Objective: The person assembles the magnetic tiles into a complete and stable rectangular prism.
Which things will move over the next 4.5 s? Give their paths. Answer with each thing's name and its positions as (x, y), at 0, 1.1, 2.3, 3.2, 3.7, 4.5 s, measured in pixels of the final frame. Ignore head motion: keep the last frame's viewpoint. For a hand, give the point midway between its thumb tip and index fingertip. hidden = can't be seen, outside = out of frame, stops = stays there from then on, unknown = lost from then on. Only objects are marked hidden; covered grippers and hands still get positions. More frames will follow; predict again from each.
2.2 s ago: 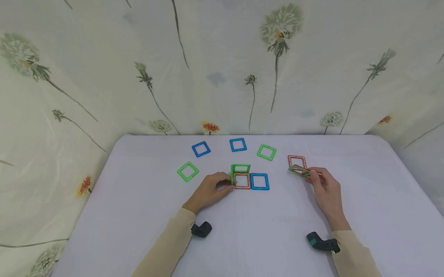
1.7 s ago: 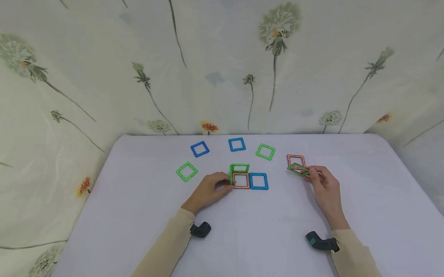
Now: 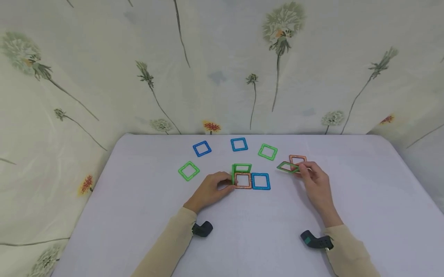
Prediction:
green and orange square magnetic tile: (289, 168) (277, 167) (270, 167) (266, 168) stops
right hand: (304, 165) (291, 164) (283, 164) (280, 164) stops

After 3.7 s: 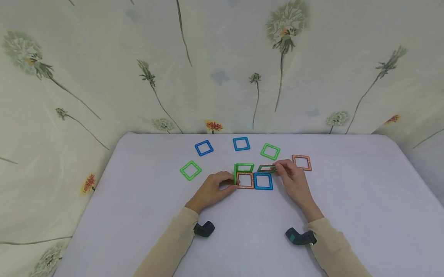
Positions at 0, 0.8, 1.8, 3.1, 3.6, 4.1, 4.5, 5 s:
right hand: (281, 165) (279, 165) (277, 164) (276, 165) (276, 164) (280, 162) (286, 161) (289, 160)

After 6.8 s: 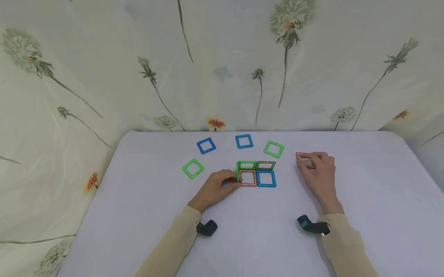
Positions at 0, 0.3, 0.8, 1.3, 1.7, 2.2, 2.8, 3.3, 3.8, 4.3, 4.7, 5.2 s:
orange and blue square magnetic tile: (305, 159) (306, 160) (305, 160) (305, 159) (305, 157) (309, 155) (310, 162) (305, 166) (301, 168) (298, 169) (296, 169) (295, 171)
right hand: (305, 158) (310, 161) (309, 164) (309, 163) (313, 159) (316, 156) (317, 156) (313, 159) (309, 160) (306, 161) stops

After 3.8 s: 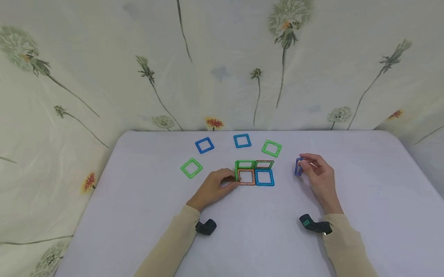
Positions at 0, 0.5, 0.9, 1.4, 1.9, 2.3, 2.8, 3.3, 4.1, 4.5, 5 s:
orange and blue square magnetic tile: (299, 166) (296, 167) (294, 167) (293, 169) (290, 170) (288, 171) (287, 171) stops
right hand: (306, 158) (303, 160) (302, 160) (301, 160) (298, 162) (296, 162) (295, 162) (299, 159) (294, 163) (293, 164) (291, 165)

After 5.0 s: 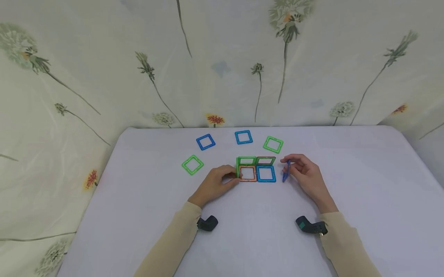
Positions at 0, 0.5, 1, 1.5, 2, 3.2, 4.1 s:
orange and blue square magnetic tile: (287, 170) (286, 170) (283, 170) (281, 170) (279, 170) stops

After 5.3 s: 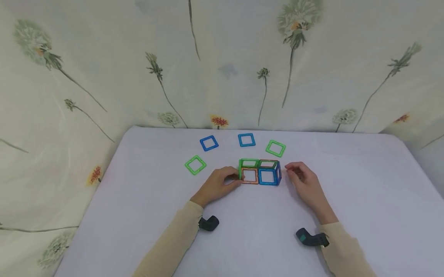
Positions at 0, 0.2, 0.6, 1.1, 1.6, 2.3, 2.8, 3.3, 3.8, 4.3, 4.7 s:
green square magnetic tile: (275, 148) (275, 148) (275, 148) (276, 149) (277, 150) (280, 151) (287, 153) (292, 157) (295, 164) (294, 169) (295, 169)
right hand: (293, 168) (295, 163) (286, 156) (281, 155) (282, 155) (288, 152) (296, 151) (302, 155) (305, 161) (304, 165) (304, 167)

